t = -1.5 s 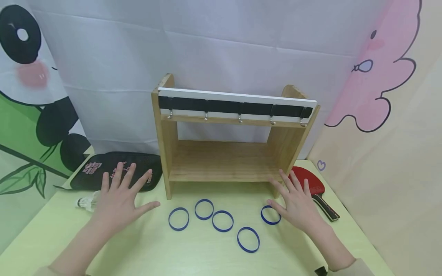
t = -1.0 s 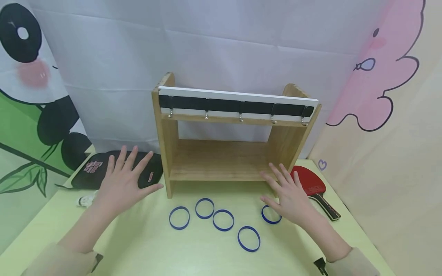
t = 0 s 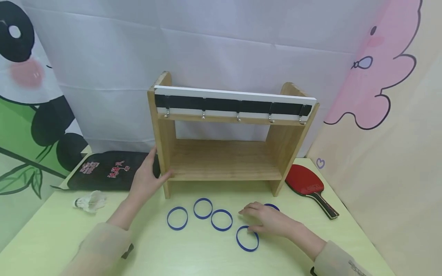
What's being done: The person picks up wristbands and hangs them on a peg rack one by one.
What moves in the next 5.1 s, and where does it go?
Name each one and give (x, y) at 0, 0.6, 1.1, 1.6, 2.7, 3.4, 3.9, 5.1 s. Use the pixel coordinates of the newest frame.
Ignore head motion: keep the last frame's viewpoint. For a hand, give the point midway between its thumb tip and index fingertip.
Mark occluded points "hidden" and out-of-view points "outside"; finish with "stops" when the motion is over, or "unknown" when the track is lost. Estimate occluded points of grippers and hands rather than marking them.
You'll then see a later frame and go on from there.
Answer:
blue wristband: (247, 238) (247, 238) (249, 238) (246, 228) (217, 182) (180, 140) (170, 125) (170, 126)
right hand: (237, 221) (242, 228) (243, 226) (241, 216) (222, 172) (189, 138) (180, 127) (192, 144)

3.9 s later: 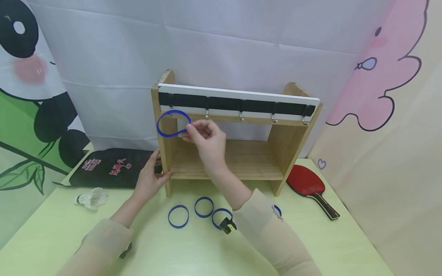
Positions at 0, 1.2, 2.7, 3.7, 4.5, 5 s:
blue wristband: (222, 219) (222, 219) (222, 219) (226, 218) (225, 201) (219, 187)
right hand: (183, 126) (194, 143) (221, 203) (220, 207) (221, 193) (218, 180)

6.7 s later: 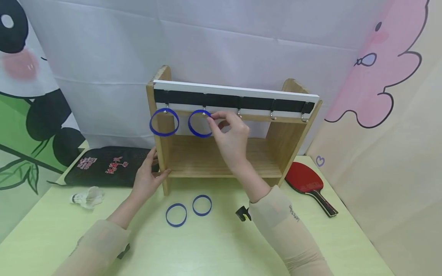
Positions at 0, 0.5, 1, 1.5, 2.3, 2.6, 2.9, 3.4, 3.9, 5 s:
blue wristband: (269, 210) (269, 210) (269, 210) (269, 210) (269, 210) (269, 210) (270, 209) (270, 210) (268, 207) (260, 191)
right hand: (205, 118) (209, 124) (223, 143) (240, 165) (264, 205) (267, 214) (265, 218) (265, 219) (264, 215) (257, 188)

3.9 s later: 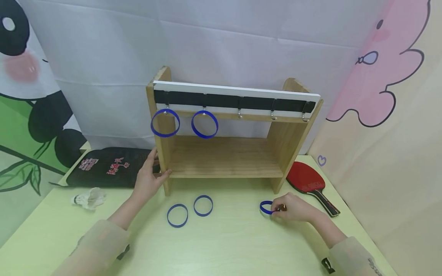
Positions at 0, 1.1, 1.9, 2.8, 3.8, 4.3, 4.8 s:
blue wristband: (269, 207) (261, 191) (254, 164) (240, 127) stops
right hand: (266, 215) (258, 188) (253, 158) (241, 116) (237, 115) (232, 131) (219, 161)

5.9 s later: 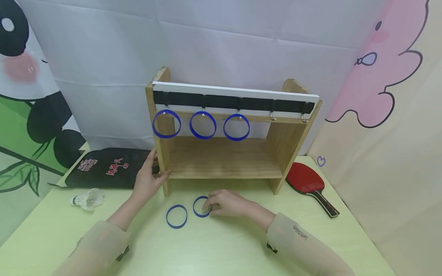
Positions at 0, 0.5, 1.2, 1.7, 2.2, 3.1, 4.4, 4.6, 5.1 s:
blue wristband: (202, 206) (202, 206) (207, 207) (217, 205) (228, 201) (245, 182) (276, 126) (274, 125) (272, 129)
right hand: (201, 213) (201, 215) (206, 212) (213, 208) (223, 201) (243, 179) (273, 117) (271, 114) (270, 118)

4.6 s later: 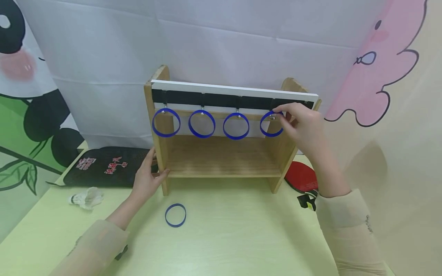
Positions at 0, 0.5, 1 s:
right hand: (270, 113) (269, 117) (266, 122)

